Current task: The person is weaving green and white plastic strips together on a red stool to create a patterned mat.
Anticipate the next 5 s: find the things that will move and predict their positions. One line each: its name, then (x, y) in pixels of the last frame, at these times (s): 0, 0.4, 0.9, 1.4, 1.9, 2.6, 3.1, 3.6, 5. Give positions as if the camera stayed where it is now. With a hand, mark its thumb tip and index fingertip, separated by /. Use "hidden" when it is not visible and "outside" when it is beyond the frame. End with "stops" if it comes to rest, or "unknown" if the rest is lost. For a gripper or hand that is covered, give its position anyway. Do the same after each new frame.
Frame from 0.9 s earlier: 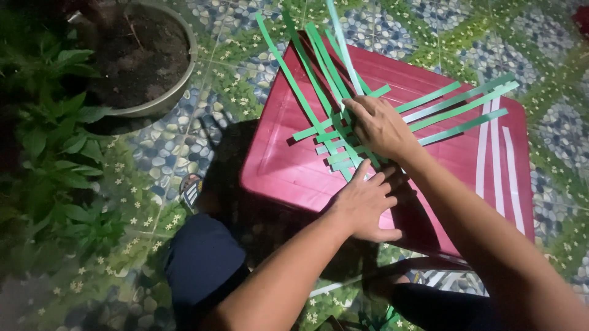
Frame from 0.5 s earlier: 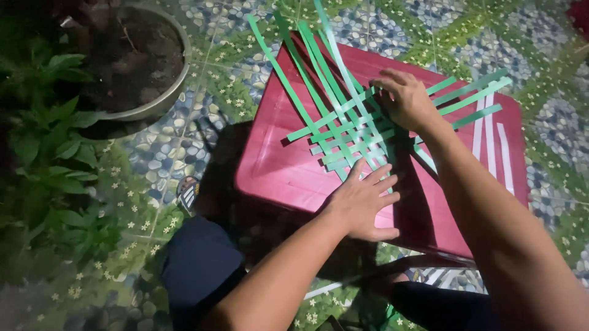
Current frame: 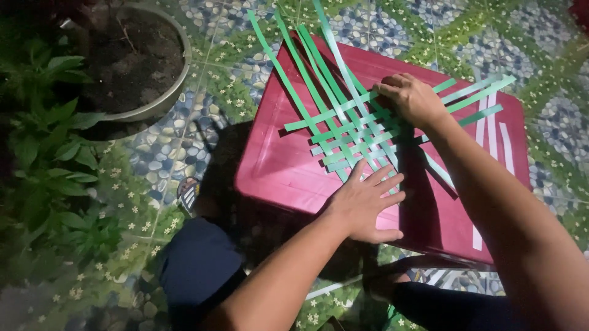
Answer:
long green plastic strip: (373, 103) (373, 103) (373, 103) (373, 103) (373, 103) (373, 103) (394, 106) (390, 118) (393, 128)
left hand: (403, 235)/(401, 196) (401, 236)/(409, 194) (399, 235)/(390, 202) (403, 235)/(400, 197) (403, 235)/(412, 192) (399, 234)/(409, 189) (404, 234)/(406, 190) (402, 234)/(411, 188) (399, 232)/(393, 199)
right hand: (384, 98)/(384, 93) (396, 93)/(386, 93) (371, 105)/(364, 99) (385, 101)/(376, 92) (403, 108)/(403, 90) (425, 155)/(431, 147) (409, 151)/(408, 145) (414, 172)/(408, 153) (378, 96)/(374, 94)

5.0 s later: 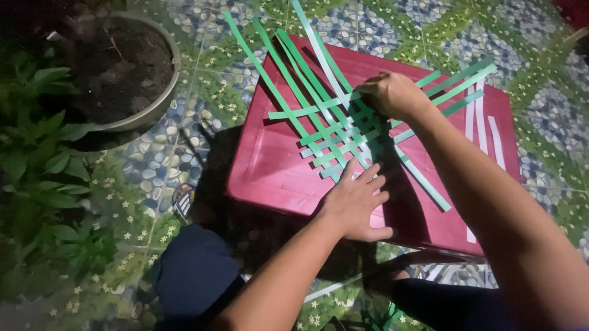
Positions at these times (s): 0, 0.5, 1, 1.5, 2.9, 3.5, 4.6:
short green plastic strip: (323, 106) (328, 110) (330, 114) (321, 121) stops
long green plastic strip: (279, 98) (279, 98) (279, 98) (279, 98) (279, 98) (279, 98) (294, 101)
left hand: (392, 230)/(385, 197) (394, 231)/(389, 195) (395, 234)/(374, 205) (388, 235)/(362, 212) (392, 235)/(368, 209) (392, 235)/(363, 212) (377, 237)/(354, 217)
right hand: (367, 96)/(363, 94) (370, 95)/(367, 96) (347, 96)/(335, 87) (330, 124)/(310, 117) (324, 120)/(325, 117) (317, 132)/(321, 119) (318, 147)/(317, 117)

